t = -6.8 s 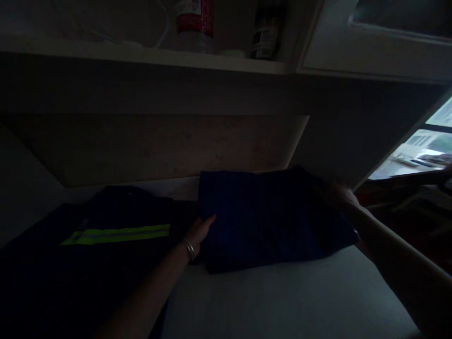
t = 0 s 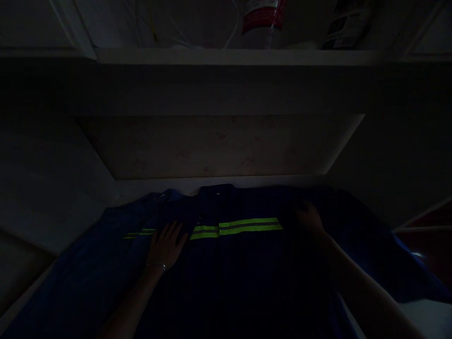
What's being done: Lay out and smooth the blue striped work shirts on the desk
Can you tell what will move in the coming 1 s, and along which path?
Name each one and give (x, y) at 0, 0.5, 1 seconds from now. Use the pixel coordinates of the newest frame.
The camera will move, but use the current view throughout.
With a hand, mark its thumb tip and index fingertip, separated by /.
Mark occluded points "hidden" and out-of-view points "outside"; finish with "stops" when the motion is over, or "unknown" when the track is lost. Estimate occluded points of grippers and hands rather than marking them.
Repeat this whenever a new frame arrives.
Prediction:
right hand: (296, 206)/(299, 203) (305, 211)/(306, 214) (301, 197)/(302, 191)

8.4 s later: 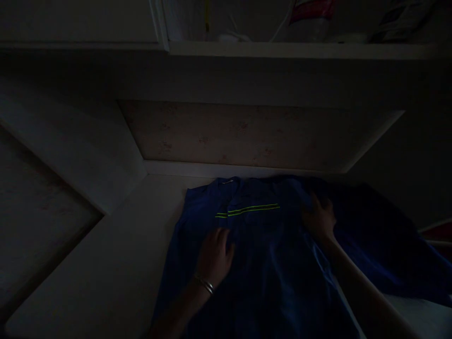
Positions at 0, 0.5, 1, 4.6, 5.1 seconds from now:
lighter blue shirt with thin stripes: (244, 259) (231, 258) (225, 254) (228, 256) (233, 249)
left hand: (233, 245)/(232, 233) (167, 211)/(167, 215) (195, 202)/(193, 193) (193, 203)/(194, 200) (197, 214)/(196, 205)
right hand: (300, 204)/(309, 194) (271, 221)/(265, 212) (248, 195)/(246, 187) (255, 283)/(249, 275) (303, 219)/(305, 216)

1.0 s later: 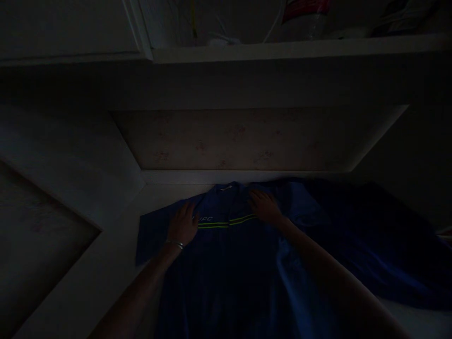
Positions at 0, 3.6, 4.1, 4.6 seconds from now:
lighter blue shirt with thin stripes: (230, 268) (232, 270) (238, 259) (239, 257)
left hand: (195, 212)/(193, 203) (193, 215)/(194, 211) (198, 225)/(196, 215) (198, 224)/(197, 215)
right hand: (250, 202)/(248, 193) (264, 301)/(256, 292) (311, 226)/(313, 222) (297, 196)/(299, 197)

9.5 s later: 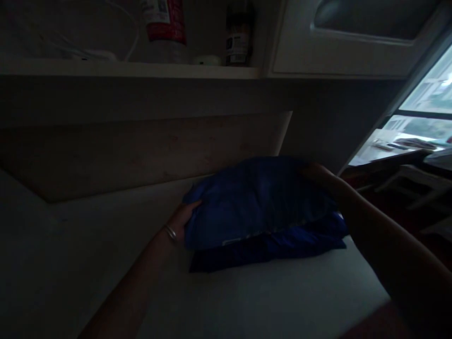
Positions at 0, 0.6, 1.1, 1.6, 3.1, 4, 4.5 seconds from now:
lighter blue shirt with thin stripes: (254, 200) (256, 217) stops
left hand: (203, 199)/(204, 198) (234, 234)/(232, 223) (234, 233)/(232, 222) (223, 238)/(223, 231) (141, 278)/(147, 280) (164, 252)/(168, 252) (201, 209)/(206, 210)
right hand: (295, 166)/(299, 170) (271, 209)/(272, 202) (272, 209)/(272, 201) (274, 208)/(273, 202) (191, 286)/(190, 287) (235, 225)/(234, 223) (263, 201)/(261, 199)

